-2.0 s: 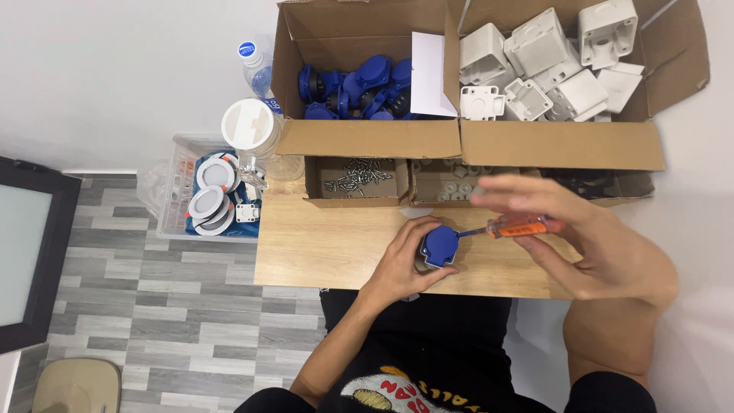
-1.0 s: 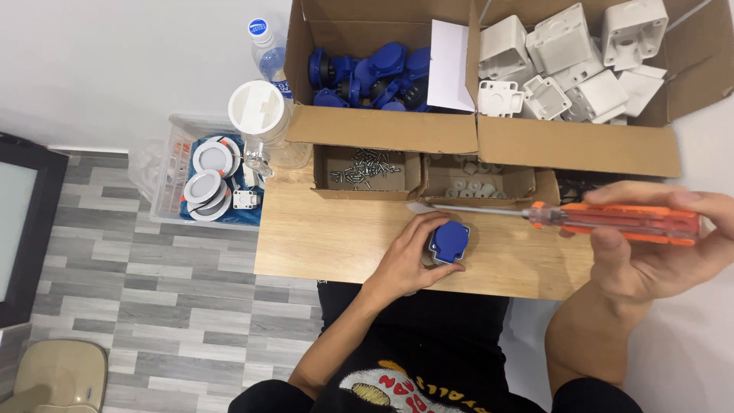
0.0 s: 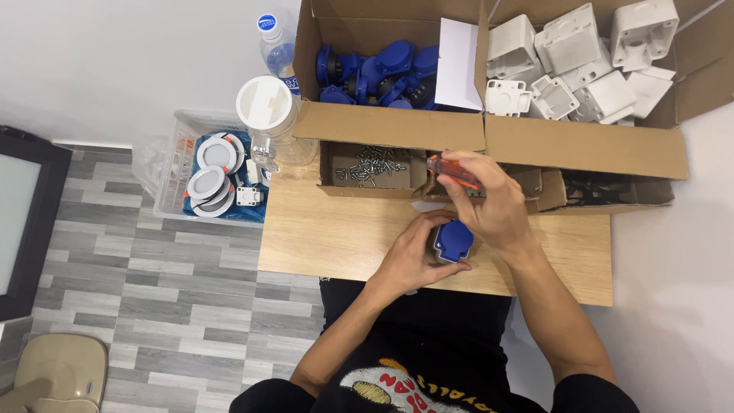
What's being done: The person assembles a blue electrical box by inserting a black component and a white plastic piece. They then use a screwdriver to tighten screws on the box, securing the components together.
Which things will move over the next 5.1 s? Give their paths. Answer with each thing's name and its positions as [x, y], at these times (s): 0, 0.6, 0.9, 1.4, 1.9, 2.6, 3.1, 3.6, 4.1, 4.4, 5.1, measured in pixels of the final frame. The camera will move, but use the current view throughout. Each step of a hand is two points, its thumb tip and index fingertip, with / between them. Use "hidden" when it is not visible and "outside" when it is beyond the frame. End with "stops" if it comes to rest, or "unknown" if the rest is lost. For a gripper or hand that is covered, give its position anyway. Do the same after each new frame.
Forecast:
orange-handled screwdriver: [442, 168] [478, 194] [504, 201] [537, 236] [544, 242] [558, 244] [587, 262] [582, 250] [565, 249] [551, 258] [559, 257]
white electrical box with blue lid: [452, 242] [454, 243] [457, 246] [457, 246] [457, 246] [457, 246] [455, 246] [456, 255] stops
left hand: [470, 268]/[451, 220] [473, 271]/[449, 215] [442, 247]/[429, 212] [403, 228]/[403, 205] [411, 235]/[411, 223] [423, 244]/[420, 239] [451, 269]/[470, 236] [459, 273]/[469, 236] stops
right hand: [439, 175]/[459, 159] [493, 208]/[535, 203] [541, 218]/[583, 213] [614, 249]/[644, 236] [623, 256]/[653, 239] [629, 256]/[669, 231] [621, 263]/[684, 229] [603, 254]/[668, 222] [581, 261]/[630, 223] [547, 273]/[597, 229] [573, 271]/[591, 229]

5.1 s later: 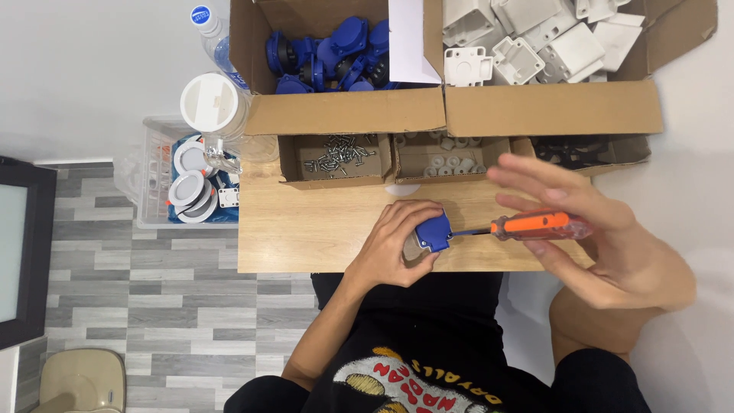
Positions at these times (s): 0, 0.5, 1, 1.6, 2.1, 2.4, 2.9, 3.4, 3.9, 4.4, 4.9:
orange-handled screwdriver: [516, 227] [515, 223] [515, 226] [510, 231] [509, 241] [507, 242] [507, 233] [506, 238] [506, 228] stops
right hand: [536, 240]/[539, 194] [489, 240]/[534, 187] [531, 237]/[533, 190] [474, 230]/[527, 197] [527, 254]/[526, 224] [539, 251]/[532, 224] [470, 224]/[519, 198] [541, 241]/[517, 219] [473, 233]/[505, 194] [513, 240]/[498, 204] [477, 234]/[500, 202]

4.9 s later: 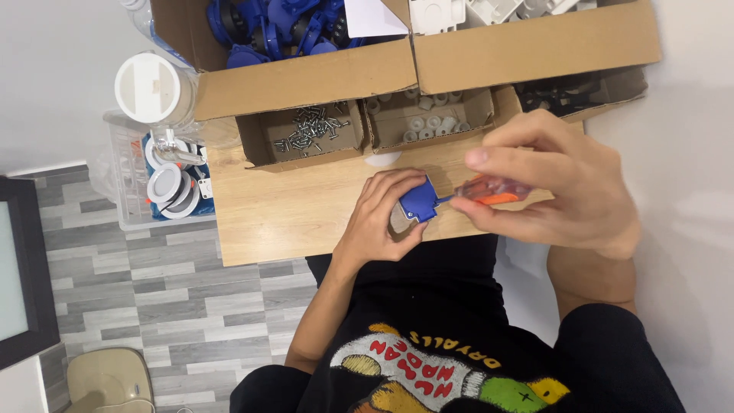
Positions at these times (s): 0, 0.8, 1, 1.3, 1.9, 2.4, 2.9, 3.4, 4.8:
orange-handled screwdriver: [479, 193] [557, 157] [531, 162] [495, 163] [433, 172] stops
white electrical box with blue lid: [415, 203] [408, 197] [406, 198] [405, 201] [406, 205] [399, 209] [407, 212] [418, 202] [425, 204]
left hand: [426, 221]/[424, 181] [413, 224]/[403, 176] [433, 230]/[394, 172] [429, 215]/[399, 174] [417, 223]/[383, 194] [417, 223]/[398, 187] [419, 231]/[397, 192] [412, 233]/[394, 174] [417, 234]/[402, 178]
right hand: [454, 201]/[473, 163] [596, 153]/[661, 128] [575, 153]/[617, 139] [523, 159]/[560, 143] [463, 180]/[471, 161] [451, 190]/[464, 176] [418, 240]/[420, 177] [423, 223]/[424, 186] [420, 233]/[434, 183]

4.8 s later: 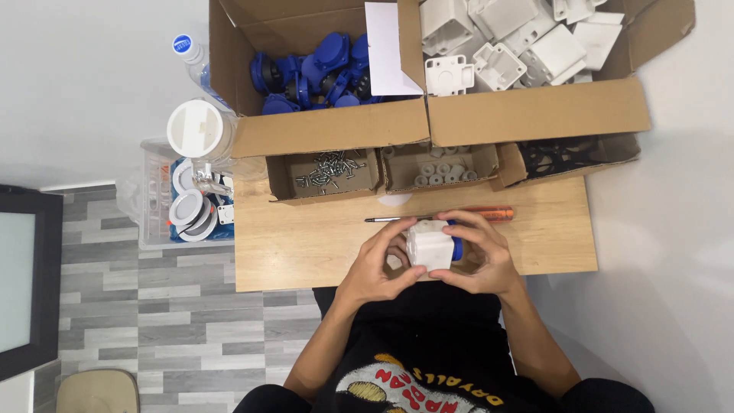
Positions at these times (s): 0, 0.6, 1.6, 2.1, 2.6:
left hand: [425, 273]/[414, 220] [431, 281]/[414, 219] [419, 261]/[411, 221] [427, 268]/[413, 215] [421, 266]/[413, 238]

